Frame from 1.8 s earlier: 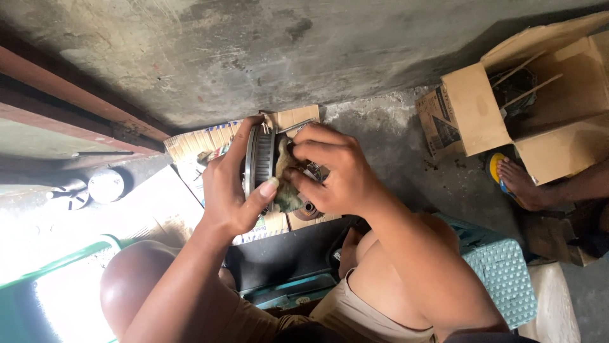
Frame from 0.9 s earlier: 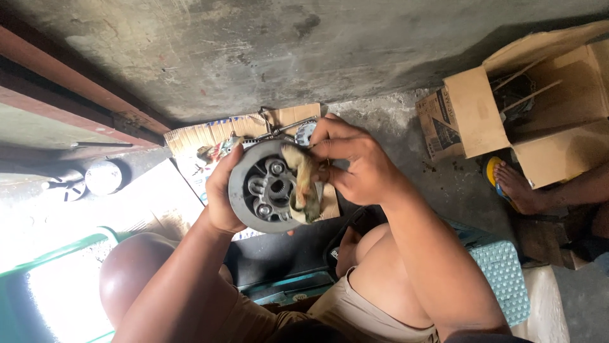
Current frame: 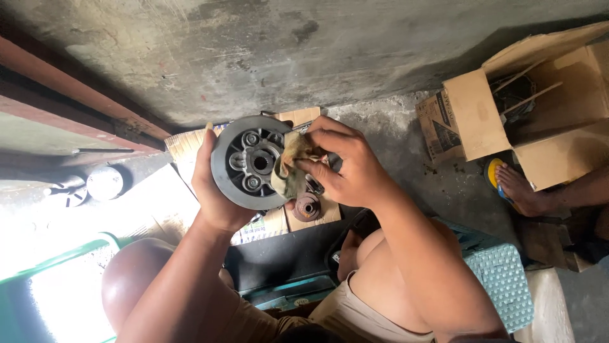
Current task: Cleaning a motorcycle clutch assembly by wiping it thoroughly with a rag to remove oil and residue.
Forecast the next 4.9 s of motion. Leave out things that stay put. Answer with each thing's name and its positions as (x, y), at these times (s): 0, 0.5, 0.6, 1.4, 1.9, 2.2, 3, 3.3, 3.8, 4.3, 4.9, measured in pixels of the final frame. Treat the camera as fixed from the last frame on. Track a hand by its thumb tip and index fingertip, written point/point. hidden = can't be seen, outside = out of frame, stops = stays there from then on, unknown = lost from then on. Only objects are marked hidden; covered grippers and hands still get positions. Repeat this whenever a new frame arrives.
round grey metal clutch assembly: (255, 162) (264, 160) (262, 160) (246, 149) (255, 148) (261, 158) (264, 155) (261, 157) (259, 150) (249, 148) (245, 145)
oily beige rag: (291, 164) (302, 153) (299, 156) (289, 161) (301, 143) (301, 157) (305, 158) (305, 154) (307, 148) (295, 153) (290, 149)
left hand: (205, 126)/(265, 116) (212, 133)/(256, 117) (208, 130)/(254, 113) (191, 135)/(226, 110) (205, 133)/(235, 111) (215, 130)/(246, 112) (217, 132)/(259, 114) (216, 128)/(266, 111) (211, 139)/(243, 118) (201, 147)/(226, 121) (226, 141)/(247, 119)
right hand: (295, 157)/(303, 160) (301, 144)/(304, 145) (302, 145)/(299, 149) (294, 160)/(284, 162) (305, 142)/(301, 144) (302, 145)/(291, 147) (305, 146)/(297, 145) (300, 154)/(298, 152) (301, 151)/(308, 158) (287, 160)/(291, 158) (286, 154)/(283, 156)

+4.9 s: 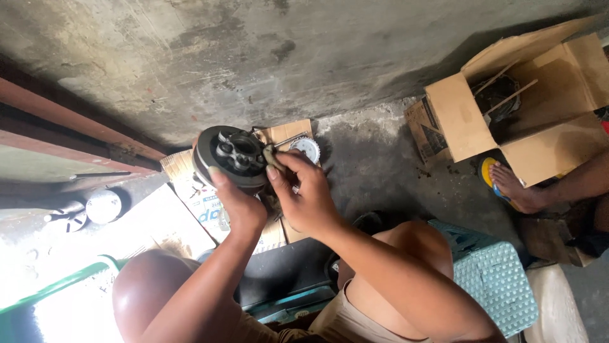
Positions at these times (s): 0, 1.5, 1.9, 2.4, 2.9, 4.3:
round grey metal clutch assembly: (231, 159) (249, 168) (258, 168) (254, 172) (264, 172) (263, 182)
oily beige rag: (272, 160) (276, 175) (283, 196) (273, 171) (296, 153) (295, 154)
left hand: (211, 156)/(232, 135) (247, 153)/(257, 136) (261, 164)/(247, 132) (250, 157)/(274, 138) (227, 150)/(262, 138) (231, 153)/(269, 140)
right hand: (267, 165)/(266, 168) (269, 181)/(259, 164) (277, 159)/(273, 168) (274, 173)/(257, 163) (298, 144)/(292, 147) (298, 140)/(288, 145)

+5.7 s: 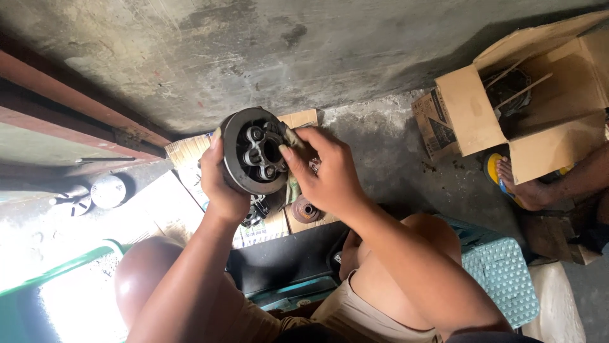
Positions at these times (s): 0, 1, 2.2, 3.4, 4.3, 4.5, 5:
oily beige rag: (293, 152) (286, 161) (296, 139) (283, 154) (297, 180) (299, 185) (272, 152)
left hand: (212, 133)/(245, 115) (198, 148)/(222, 127) (194, 134)/(234, 108) (200, 150)/(249, 117) (229, 133)/(243, 125) (245, 158)/(244, 104) (230, 150)/(237, 105)
right hand: (284, 149)/(284, 148) (276, 162)/(285, 160) (307, 141)/(301, 132) (287, 160)/(282, 156) (283, 164)/(282, 168) (293, 156)/(284, 170) (278, 166)/(268, 146)

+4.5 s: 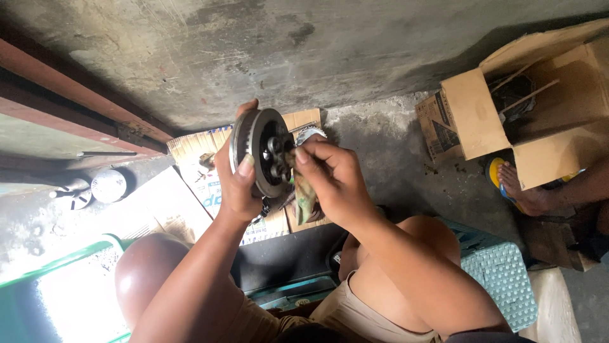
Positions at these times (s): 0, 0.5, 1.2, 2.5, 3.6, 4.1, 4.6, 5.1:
round grey metal clutch assembly: (263, 152) (250, 149) (250, 151) (257, 160) (251, 172) (253, 176) (247, 166) (248, 151)
oily beige rag: (304, 186) (277, 152) (303, 131) (279, 161) (268, 169) (313, 121) (256, 145) (278, 165)
left hand: (249, 157)/(250, 103) (235, 148)/(242, 103) (200, 138)/(233, 105) (225, 132)/(264, 124) (227, 130)/(271, 148) (219, 130)/(276, 147) (212, 126)/(271, 142) (207, 128)/(237, 117)
right hand: (298, 156)/(289, 170) (283, 166)/(274, 146) (323, 139)/(323, 118) (292, 165)/(276, 169) (287, 169)/(270, 173) (335, 135)/(327, 118) (279, 170)/(264, 161) (292, 165)/(281, 166)

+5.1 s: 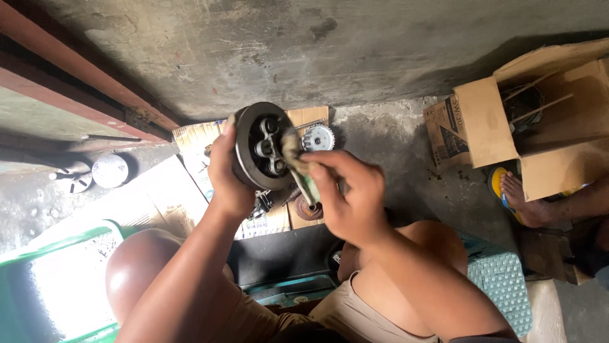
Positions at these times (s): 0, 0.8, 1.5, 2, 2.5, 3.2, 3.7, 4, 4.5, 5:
round grey metal clutch assembly: (264, 146) (247, 139) (195, 135) (240, 145) (250, 147) (261, 147) (283, 167) (265, 171) (283, 174) (269, 161)
oily beige rag: (298, 162) (233, 170) (270, 186) (314, 152) (297, 167) (254, 179) (303, 137) (303, 139) (320, 143) (326, 139)
left hand: (226, 119)/(254, 110) (189, 131)/(206, 108) (139, 111)/(222, 92) (173, 124)/(242, 89) (187, 127)/(235, 97) (254, 147)/(246, 110) (284, 206)/(273, 126) (235, 179)/(275, 113) (238, 152)/(281, 130) (217, 135)/(269, 122)
right hand: (313, 163)/(301, 163) (261, 198)/(243, 182) (300, 184)/(285, 177) (337, 172)/(328, 154) (299, 180)/(300, 163) (270, 207)/(252, 185) (320, 133)/(302, 146) (318, 150)/(304, 141) (326, 146)/(328, 147) (330, 143)/(327, 134)

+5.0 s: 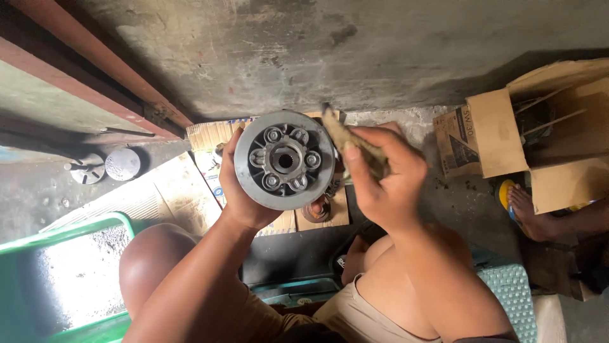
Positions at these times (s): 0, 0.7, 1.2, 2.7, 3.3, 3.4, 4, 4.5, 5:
round grey metal clutch assembly: (285, 160) (280, 167) (286, 175) (291, 184) (278, 138) (278, 138) (275, 135) (283, 135) (301, 132)
oily beige rag: (344, 141) (320, 137) (318, 135) (320, 146) (314, 144) (301, 153) (310, 144) (319, 145) (335, 142)
left hand: (237, 132)/(286, 122) (231, 141)/(286, 117) (235, 145)/(276, 122) (263, 158)/(301, 151) (242, 119)/(287, 111) (243, 123)/(294, 118) (303, 154)/(240, 114) (299, 159)/(249, 109) (309, 162)/(289, 112)
right hand: (348, 145)/(346, 136) (331, 155)/(321, 151) (330, 157)/(319, 148) (330, 150)/(330, 152) (321, 152)/(319, 146) (307, 162)/(307, 156) (311, 150)/(317, 148) (317, 148)/(321, 150) (336, 148)/(335, 151)

